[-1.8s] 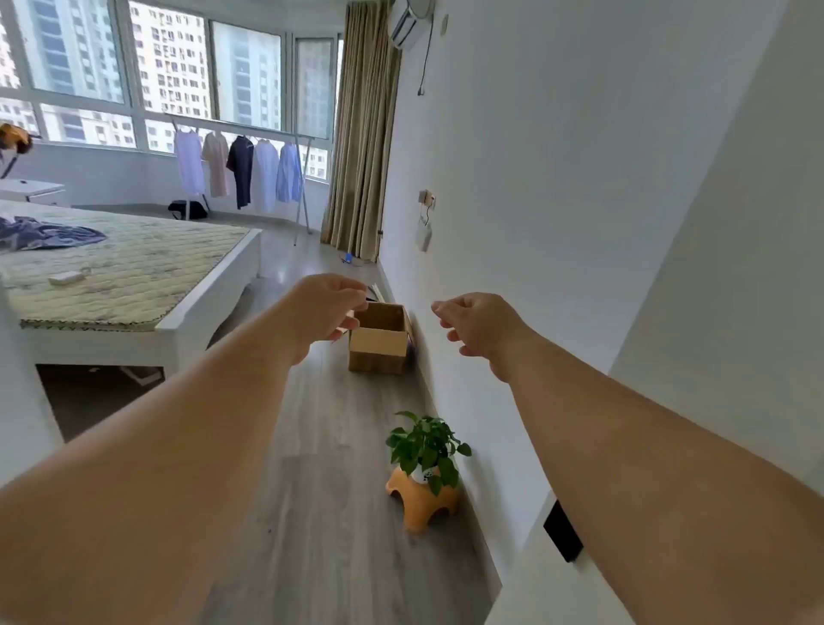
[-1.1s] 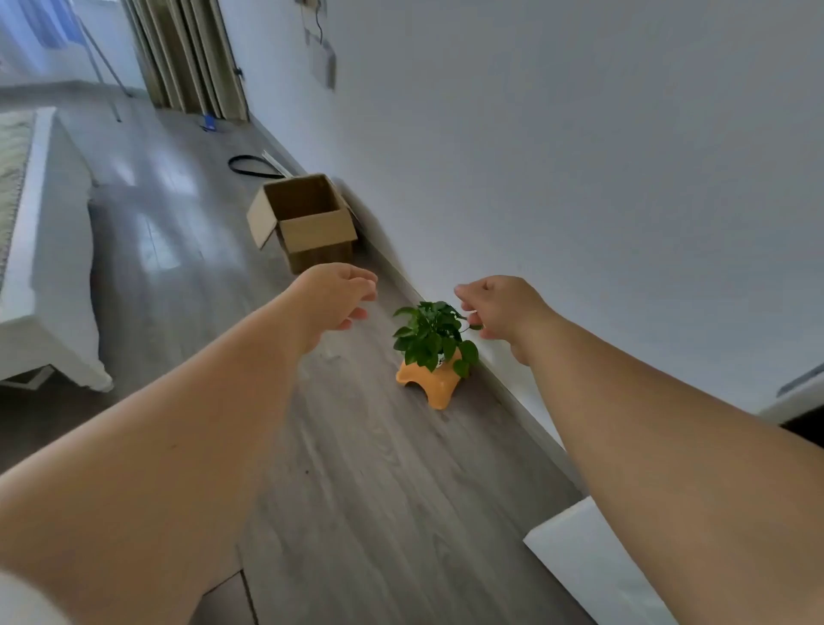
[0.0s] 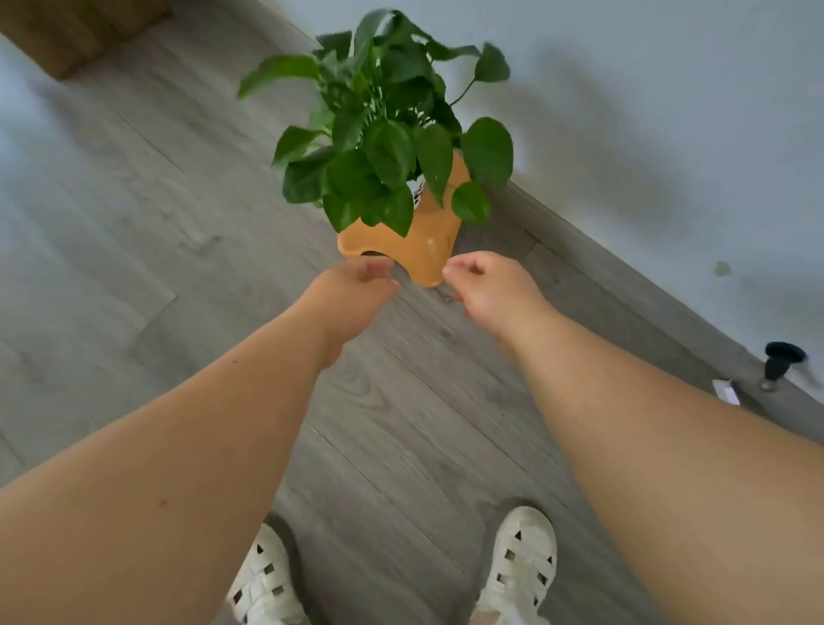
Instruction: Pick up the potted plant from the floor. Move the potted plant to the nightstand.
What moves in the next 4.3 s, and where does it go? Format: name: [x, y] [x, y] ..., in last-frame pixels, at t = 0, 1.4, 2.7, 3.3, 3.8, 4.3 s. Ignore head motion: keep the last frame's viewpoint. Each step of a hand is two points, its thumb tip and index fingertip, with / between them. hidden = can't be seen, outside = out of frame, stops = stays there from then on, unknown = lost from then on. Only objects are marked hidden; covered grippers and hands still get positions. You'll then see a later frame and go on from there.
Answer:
leafy green plant in white panda pot: [393, 139] [399, 168] [372, 95] outside hidden hidden
left hand: [393, 279]/[391, 258] [412, 207]/[403, 203] [388, 194]/[337, 135] outside unknown
right hand: [445, 263]/[439, 263] [415, 202]/[416, 186] [407, 148]/[390, 134] outside unknown

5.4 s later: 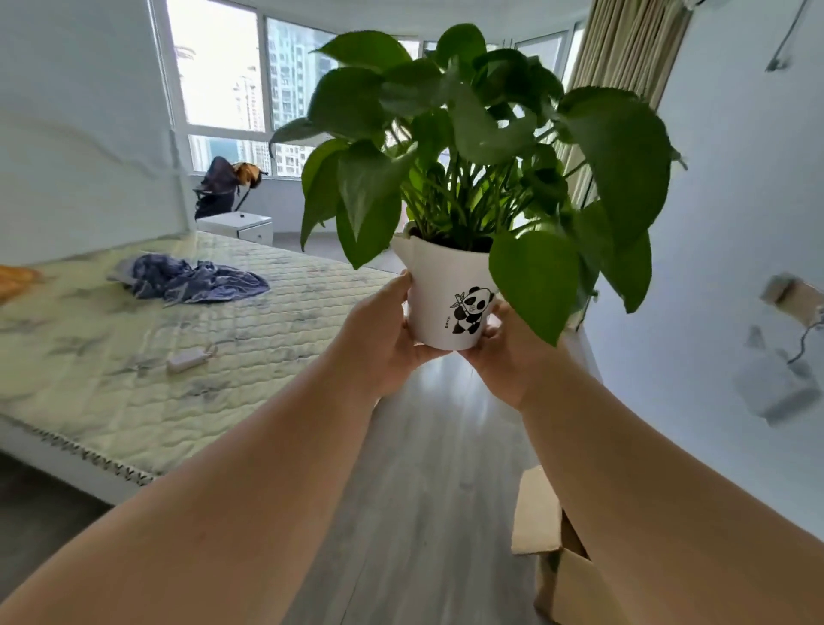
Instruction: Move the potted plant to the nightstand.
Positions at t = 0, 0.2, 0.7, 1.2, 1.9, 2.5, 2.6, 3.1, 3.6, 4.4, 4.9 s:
leafy green plant in white panda pot: [463, 204] [418, 185] [433, 172] [466, 172] [470, 163] [477, 158] [472, 158] [456, 157] [440, 159] [383, 154] [348, 148]
left hand: [420, 275]/[436, 278] [387, 243]/[404, 248] [410, 207]/[421, 214] [454, 196]/[459, 204] [458, 182]/[462, 184] [471, 174]/[473, 175] [467, 174]/[468, 175] [451, 170]/[451, 172] [438, 170]/[437, 172] [383, 165]/[381, 167] [349, 159]/[345, 162]
right hand: [477, 293]/[464, 285] [438, 258]/[426, 252] [441, 217]/[437, 212] [474, 199]/[469, 199] [474, 186]/[471, 186] [482, 175]/[478, 175] [477, 174]/[474, 174] [459, 169]/[457, 169] [444, 171]/[443, 170] [389, 165]/[388, 164] [355, 159]/[352, 160]

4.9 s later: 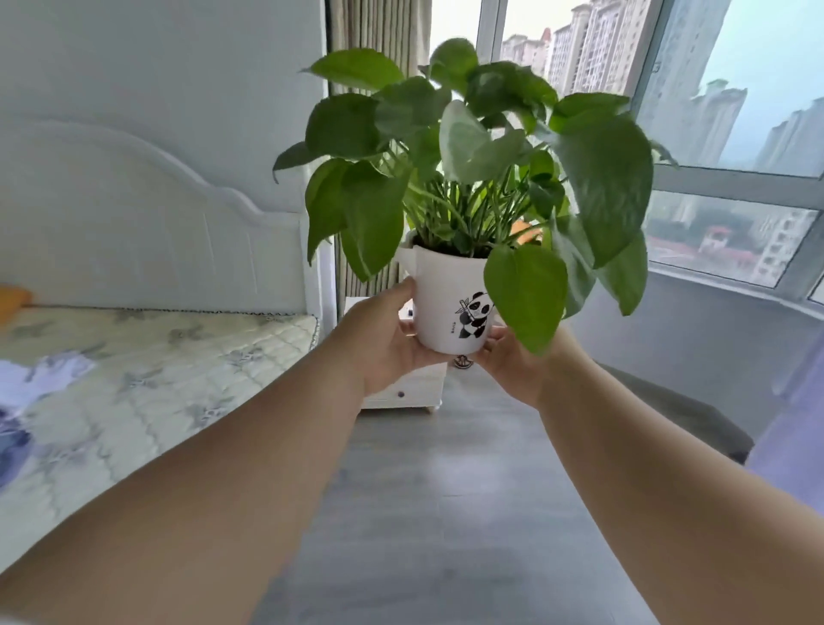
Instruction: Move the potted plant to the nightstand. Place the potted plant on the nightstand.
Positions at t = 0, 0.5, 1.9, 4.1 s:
leafy green plant in white panda pot: [463, 209] [419, 188] [380, 248] [381, 292]
left hand: [432, 285]/[440, 291] [403, 229]/[407, 240] [385, 271]/[378, 264] [382, 314]/[375, 309]
right hand: [484, 295]/[467, 292] [435, 233]/[426, 234] [387, 266]/[383, 265] [387, 314]/[387, 311]

